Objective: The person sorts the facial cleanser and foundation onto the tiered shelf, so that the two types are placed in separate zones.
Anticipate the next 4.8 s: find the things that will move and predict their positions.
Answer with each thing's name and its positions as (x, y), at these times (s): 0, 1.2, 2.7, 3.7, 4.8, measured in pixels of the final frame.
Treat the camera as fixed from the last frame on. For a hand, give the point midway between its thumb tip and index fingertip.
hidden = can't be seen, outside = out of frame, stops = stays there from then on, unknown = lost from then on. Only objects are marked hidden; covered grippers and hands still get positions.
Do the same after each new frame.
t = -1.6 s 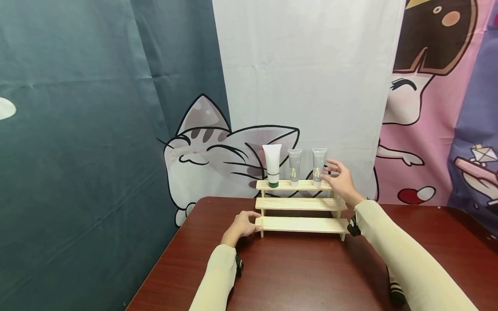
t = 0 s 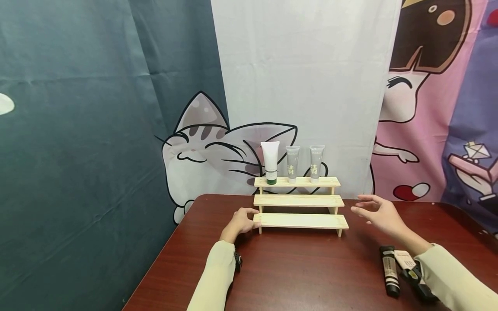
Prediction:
slim black and beige foundation tube: (390, 271) (390, 271) (378, 262) (351, 236) (325, 214)
right hand: (356, 204) (389, 247) (372, 246) (349, 223) (327, 206)

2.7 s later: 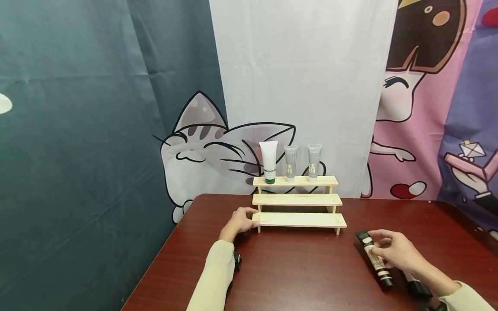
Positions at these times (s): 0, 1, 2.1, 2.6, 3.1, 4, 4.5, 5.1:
slim black and beige foundation tube: (375, 259) (349, 234) (323, 213) (309, 203) (299, 195) (286, 186) (284, 185) (281, 183)
right hand: (369, 244) (347, 221) (325, 204) (312, 194) (303, 186) (289, 179) (287, 178) (284, 177)

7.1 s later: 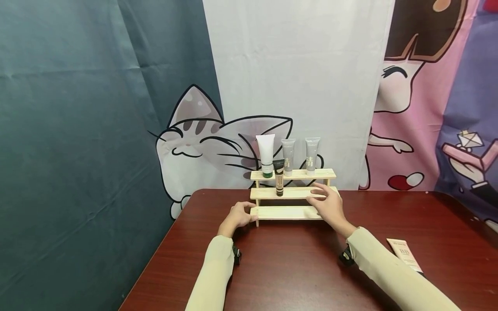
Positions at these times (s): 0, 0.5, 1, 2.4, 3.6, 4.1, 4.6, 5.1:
pale pink BB cream tube with black cap: (406, 258) (406, 258) (406, 258) (406, 258) (406, 258) (404, 264) (401, 265) (391, 253)
right hand: (310, 190) (322, 196) (333, 200) (375, 221) (404, 243) (400, 249) (395, 248) (385, 236)

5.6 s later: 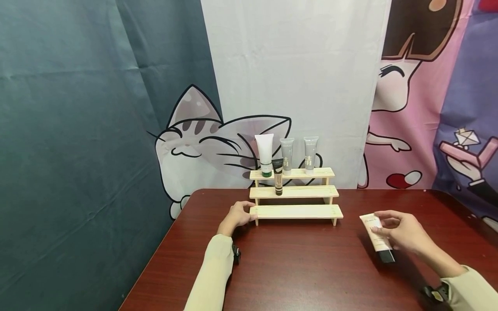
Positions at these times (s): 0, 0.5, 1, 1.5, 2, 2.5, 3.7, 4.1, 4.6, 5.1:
pale pink BB cream tube with black cap: (377, 238) (366, 229) (356, 221) (343, 213) (334, 205) (326, 198) (309, 179) stops
right hand: (373, 224) (364, 214) (355, 207) (346, 200) (337, 193) (330, 187) (314, 168) (308, 167) (309, 168) (311, 170)

